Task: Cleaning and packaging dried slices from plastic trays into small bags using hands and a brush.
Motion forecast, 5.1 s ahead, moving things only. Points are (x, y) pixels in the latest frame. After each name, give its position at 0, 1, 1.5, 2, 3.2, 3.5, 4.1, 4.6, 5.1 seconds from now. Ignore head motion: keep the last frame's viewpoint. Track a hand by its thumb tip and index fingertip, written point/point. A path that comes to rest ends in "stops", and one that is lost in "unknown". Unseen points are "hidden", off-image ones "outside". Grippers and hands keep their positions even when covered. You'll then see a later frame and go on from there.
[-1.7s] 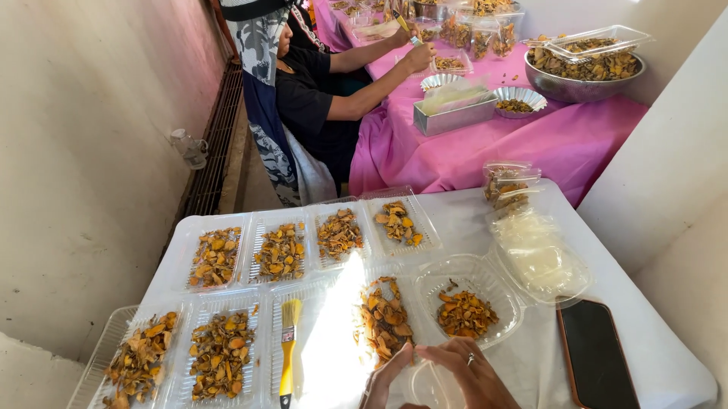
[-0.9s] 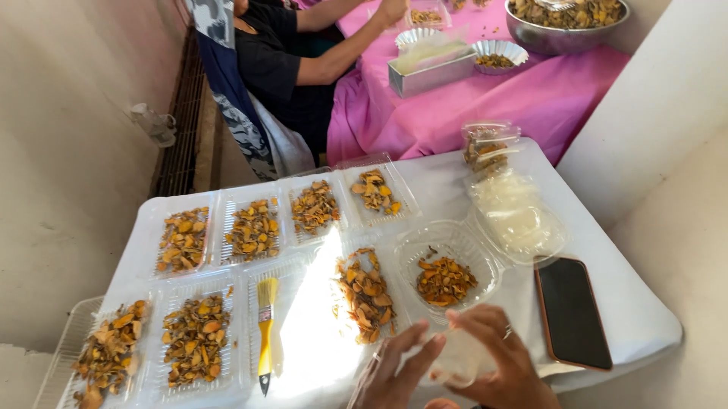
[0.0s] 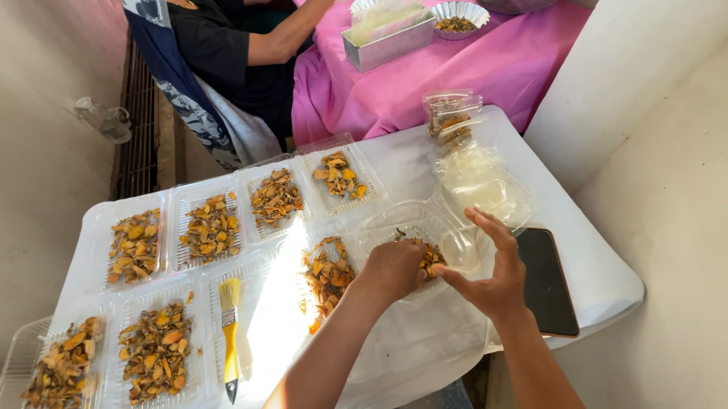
small clear zip bag: (461, 244) (446, 236) (462, 237) (458, 237) (438, 232) (433, 236) stops
bunch of dried orange slices: (425, 259) (425, 259) (425, 265) (426, 270) (409, 214) (413, 221) (417, 210) (422, 212) (431, 218)
left hand: (420, 275)/(418, 259) (426, 219)/(420, 216) (415, 284)/(413, 256) (412, 278)/(412, 262) (411, 223)/(408, 204) (404, 233)/(405, 222) (415, 216)/(418, 203) (426, 219)/(425, 200) (424, 215)/(424, 206)
right hand: (433, 269)/(481, 218) (409, 253)/(448, 207) (429, 246)/(483, 210) (428, 246)/(480, 209) (408, 246)/(451, 206) (406, 245)/(442, 206) (400, 250)/(438, 206) stops

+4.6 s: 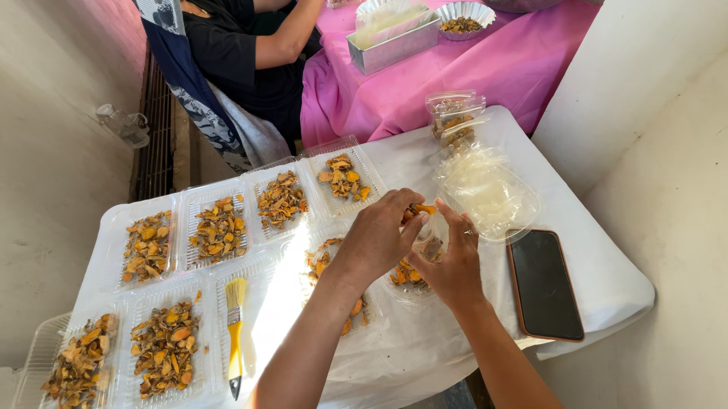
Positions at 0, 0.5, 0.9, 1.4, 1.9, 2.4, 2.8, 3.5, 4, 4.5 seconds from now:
small clear zip bag: (430, 239) (431, 238) (431, 234) (441, 224) (454, 220) (449, 228) (459, 223) (518, 294) (494, 283) (461, 275)
bunch of dried orange slices: (417, 211) (427, 217) (426, 223) (441, 225) (440, 231) (436, 240) (456, 228) (499, 305) (480, 299) (443, 291)
left hand: (421, 218)/(421, 200) (420, 215)/(421, 205) (420, 218)/(421, 205) (405, 210)/(408, 202) (438, 275)/(424, 239) (421, 270)/(421, 261) (417, 275)/(420, 251) (418, 307)/(426, 290) (439, 340)/(445, 323) (418, 333)/(420, 321)
right hand: (401, 250)/(437, 206) (399, 250)/(438, 205) (400, 250)/(440, 207) (415, 250)/(457, 202) (447, 213)/(470, 190) (439, 205)/(458, 187) (430, 242)/(481, 181) (505, 291)/(529, 249) (508, 262)/(525, 230) (463, 263)/(495, 234)

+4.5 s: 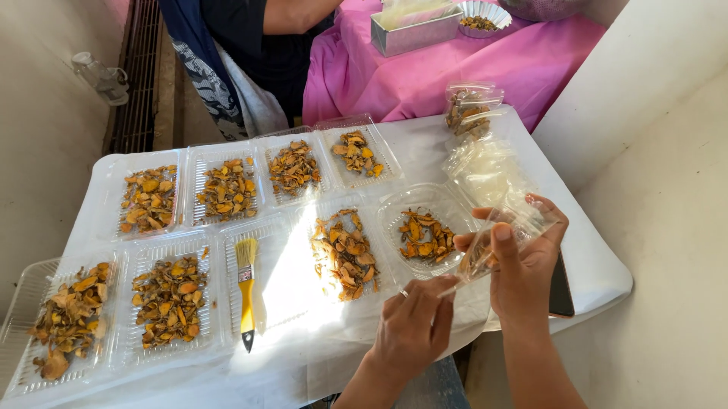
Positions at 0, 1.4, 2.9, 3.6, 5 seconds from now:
small clear zip bag: (496, 241) (505, 245) (470, 246) (424, 257) (444, 228)
bunch of dried orange slices: (482, 252) (501, 252) (467, 254) (418, 258) (429, 237)
left hand: (448, 293)/(451, 281) (459, 301)/(461, 296) (438, 285)/(440, 274) (412, 273)/(404, 266) (421, 276)/(392, 239)
right hand: (505, 226)/(527, 208) (566, 167)/(525, 213) (538, 183)/(508, 231) (529, 231)/(493, 249) (435, 236)/(460, 213)

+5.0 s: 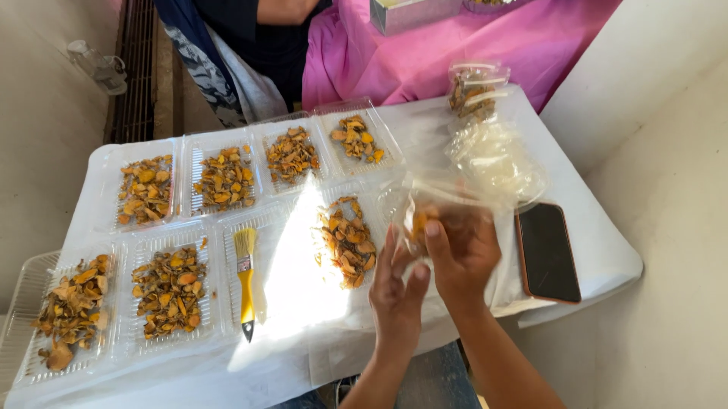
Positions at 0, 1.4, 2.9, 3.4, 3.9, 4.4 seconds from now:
small clear zip bag: (441, 216) (471, 245) (506, 201) (508, 206) (502, 209) (501, 210)
bunch of dried orange slices: (425, 225) (466, 242) (502, 193) (503, 199) (497, 203) (496, 203)
left hand: (418, 266)/(389, 227) (423, 251)/(403, 214) (438, 237)/(441, 217) (432, 243)/(442, 223) (420, 243)/(443, 221) (404, 239)/(416, 215)
right hand: (432, 224)/(458, 199) (436, 285)/(471, 207) (459, 201)/(514, 175) (464, 204)/(512, 181) (459, 208)/(505, 183) (456, 208)/(504, 183)

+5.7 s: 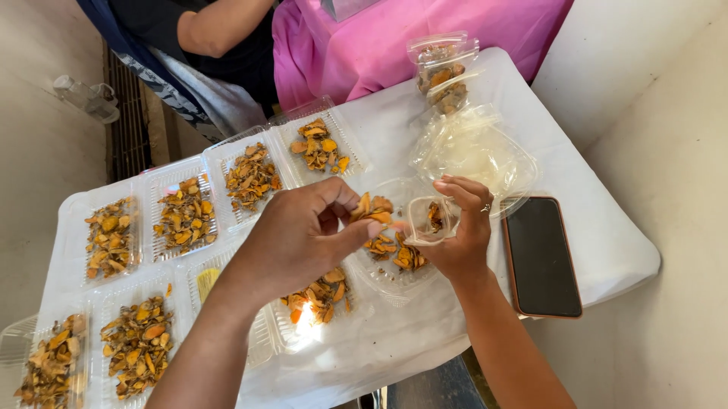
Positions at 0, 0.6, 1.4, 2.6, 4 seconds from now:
small clear zip bag: (432, 219) (437, 220) (469, 225) (444, 218) (411, 209)
bunch of dried orange slices: (435, 216) (433, 221) (460, 223) (445, 218) (413, 209)
left hand: (374, 227)/(360, 227) (421, 218)/(417, 210) (402, 267)/(421, 238) (379, 224)/(382, 208) (392, 205)/(391, 179)
right hand: (392, 226)/(440, 188) (423, 210)/(439, 186) (417, 243)/(476, 188) (401, 235)/(451, 182) (381, 221)/(424, 174)

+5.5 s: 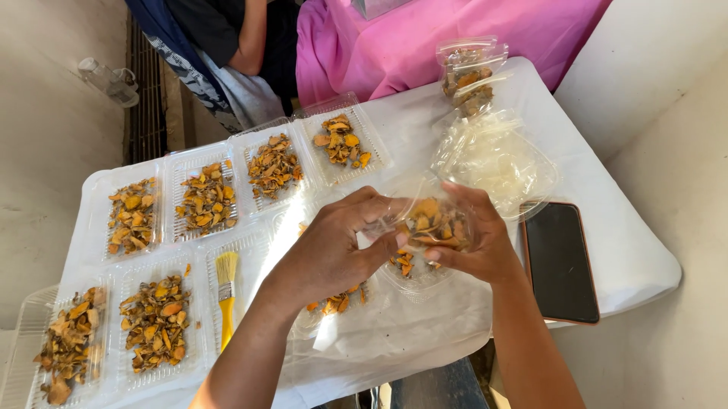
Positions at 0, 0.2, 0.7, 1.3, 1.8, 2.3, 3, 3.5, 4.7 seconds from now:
small clear zip bag: (423, 222) (420, 237) (430, 222) (429, 221) (476, 191) (459, 195) stops
bunch of dried orange slices: (435, 224) (432, 243) (439, 224) (435, 221) (475, 193) (457, 196) stops
left hand: (400, 234)/(418, 209) (397, 250)/(414, 244) (416, 249)/(426, 211) (404, 229)/(423, 209) (416, 224)/(424, 215) (427, 254)/(436, 246) (420, 266)/(439, 253) (425, 270)/(439, 267) (421, 244)/(429, 233)
right hand: (429, 258)/(444, 194) (425, 270)/(428, 209) (454, 229)/(446, 182) (433, 251)/(450, 171) (431, 206)/(488, 153) (419, 206)/(476, 161) (420, 203)/(474, 159) (420, 204)/(476, 159) (423, 209)/(477, 162)

